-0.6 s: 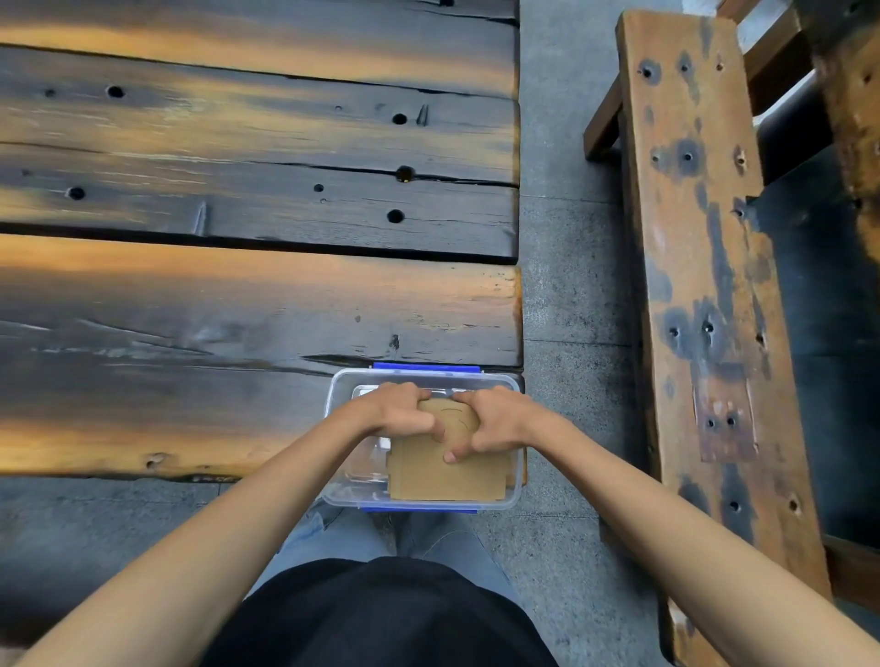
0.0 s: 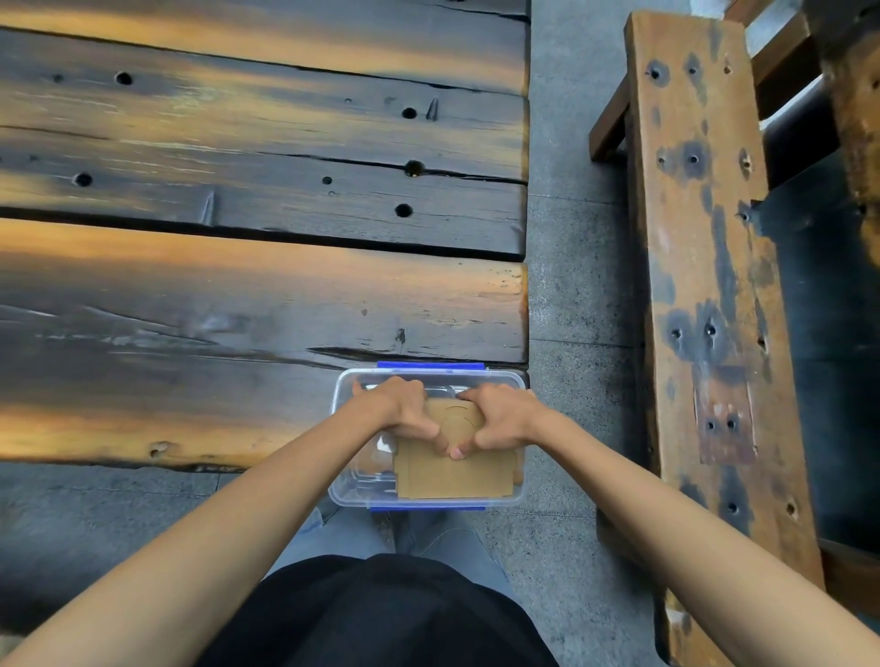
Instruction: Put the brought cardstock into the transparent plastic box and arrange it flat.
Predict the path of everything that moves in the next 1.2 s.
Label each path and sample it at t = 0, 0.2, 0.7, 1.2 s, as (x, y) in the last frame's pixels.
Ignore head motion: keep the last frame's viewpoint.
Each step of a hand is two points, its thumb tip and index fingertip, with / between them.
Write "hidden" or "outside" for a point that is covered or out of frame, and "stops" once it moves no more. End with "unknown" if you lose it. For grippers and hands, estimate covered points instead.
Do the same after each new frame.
brown cardstock: (455, 451) (456, 452) (454, 451) (432, 426)
transparent plastic box with blue latches: (428, 437) (428, 438) (427, 437) (408, 412)
left hand: (453, 446)/(421, 417) (453, 451)/(420, 417) (450, 449)/(422, 419) (423, 421)/(401, 394)
right hand: (450, 457)/(459, 404) (449, 458)/(461, 404) (451, 457)/(460, 415) (425, 431)/(437, 391)

